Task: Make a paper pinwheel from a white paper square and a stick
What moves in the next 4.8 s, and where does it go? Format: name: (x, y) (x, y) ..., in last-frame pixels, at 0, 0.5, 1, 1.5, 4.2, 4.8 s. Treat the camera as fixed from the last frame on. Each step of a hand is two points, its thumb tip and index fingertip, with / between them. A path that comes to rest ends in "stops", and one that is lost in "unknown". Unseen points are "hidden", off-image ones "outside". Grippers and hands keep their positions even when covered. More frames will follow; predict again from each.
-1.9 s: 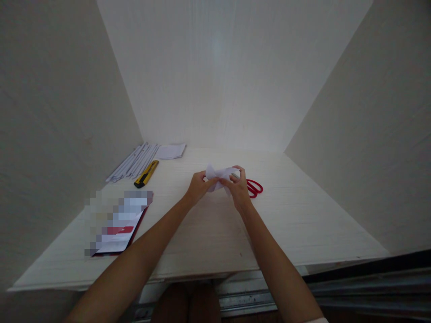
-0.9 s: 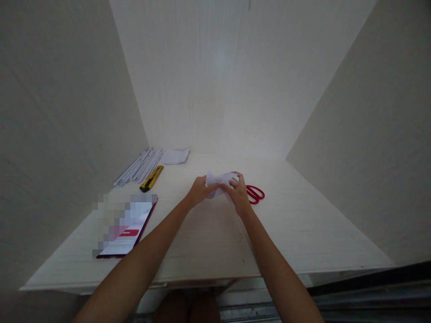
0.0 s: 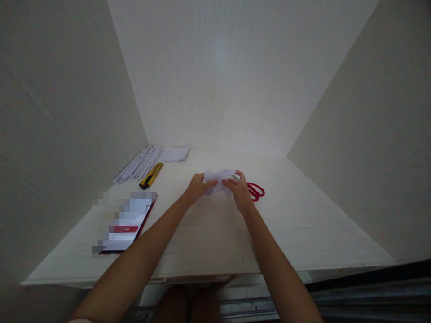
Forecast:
white paper pinwheel: (219, 180) (219, 181) (219, 181) (219, 181) hidden (210, 180)
yellow utility knife: (151, 176) (151, 176) (151, 176) (151, 176) (215, 159) (223, 166)
right hand: (223, 181)/(233, 172) (222, 182)/(230, 171) (223, 182)/(233, 171) (222, 182)/(233, 172) (216, 172)/(211, 169) (224, 174)/(218, 170)

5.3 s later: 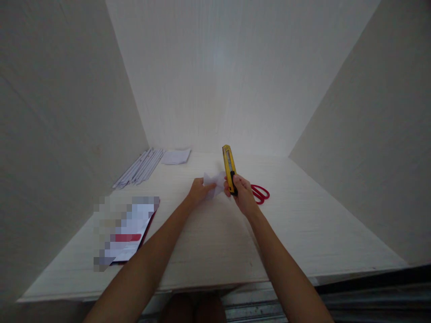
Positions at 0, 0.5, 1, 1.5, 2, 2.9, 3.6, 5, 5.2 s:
white paper pinwheel: (215, 183) (213, 183) (215, 182) (216, 182) (215, 181) (207, 172) (222, 183) (216, 199) (219, 187)
yellow utility knife: (230, 170) (230, 174) (233, 175) (239, 173) (232, 176) (236, 170) (251, 177) (226, 186) (244, 176)
left hand: (215, 184)/(214, 186) (215, 184)/(215, 185) (214, 183)/(213, 185) (213, 183)/(213, 185) (214, 183)/(214, 184) (205, 172)/(204, 175) (220, 185)/(216, 185) unknown
right hand: (235, 175)/(227, 179) (230, 179)/(228, 176) (234, 175)/(236, 180) (244, 178)/(234, 179) (234, 176)/(228, 180) (235, 176)/(234, 170) (241, 172)/(238, 171) (227, 192)/(223, 192) (235, 179)/(235, 178)

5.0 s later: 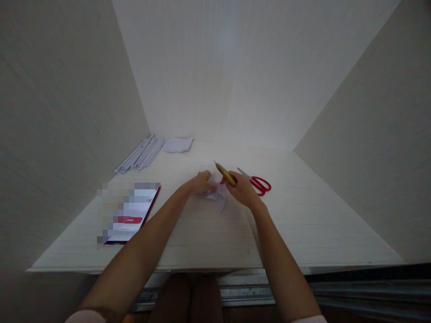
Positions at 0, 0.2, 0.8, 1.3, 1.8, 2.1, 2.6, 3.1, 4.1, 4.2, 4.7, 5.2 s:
white paper pinwheel: (216, 188) (220, 176) (221, 171) (222, 171) (223, 173) (224, 173) (223, 175) (222, 175) (221, 175) (222, 175) (216, 167) (216, 164)
yellow utility knife: (228, 176) (246, 167) (243, 174) (247, 171) (244, 170) (243, 171) (239, 173) (237, 174) (239, 175) (240, 175) (238, 177) (232, 176)
right hand: (228, 182)/(224, 182) (237, 169)/(237, 169) (229, 171)/(231, 169) (231, 170)/(236, 166) (227, 173)/(237, 169) (227, 174)/(236, 170) (226, 175)/(236, 171) (225, 176)/(235, 172) (226, 177)/(234, 173) (225, 176)/(234, 173) (232, 171)/(236, 172) (231, 168)/(231, 172)

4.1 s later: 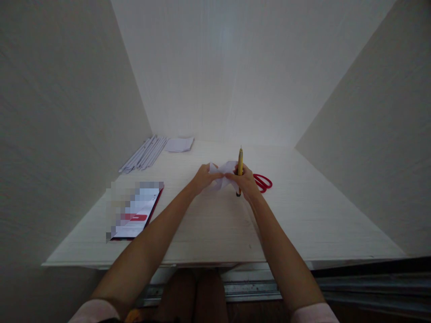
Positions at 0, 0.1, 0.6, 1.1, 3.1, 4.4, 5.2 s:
white paper pinwheel: (223, 173) (223, 173) (217, 165) (217, 162) (210, 151) (212, 152) (221, 164)
yellow utility knife: (240, 171) (240, 171) (239, 173) (236, 173) (166, 164) (172, 164) (172, 164)
left hand: (224, 175)/(221, 175) (224, 175)/(221, 175) (215, 166)/(216, 165) (216, 163)/(217, 161) (208, 152)/(207, 151) (203, 149)/(205, 147) (221, 164)/(221, 166)
right hand: (227, 174)/(235, 170) (227, 174)/(235, 171) (233, 169)/(237, 170) (232, 166)/(232, 170) (168, 158)/(166, 158) (229, 153)/(231, 154) (231, 169)/(229, 167)

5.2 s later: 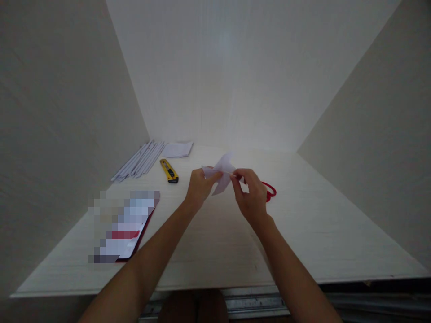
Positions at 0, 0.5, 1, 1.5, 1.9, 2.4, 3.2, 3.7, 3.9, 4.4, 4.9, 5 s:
white paper pinwheel: (222, 172) (225, 172) (225, 171) (221, 178) (220, 181) (219, 182) (219, 182) (219, 184) stops
left hand: (222, 172)/(222, 173) (223, 172)/(224, 171) (223, 172)/(222, 170) (220, 178)/(221, 179) (219, 184)/(218, 182) stops
right hand: (234, 179)/(232, 177) (232, 179)/(229, 178) (230, 182)/(228, 183) (226, 183)/(225, 186) (224, 185)/(223, 187) stops

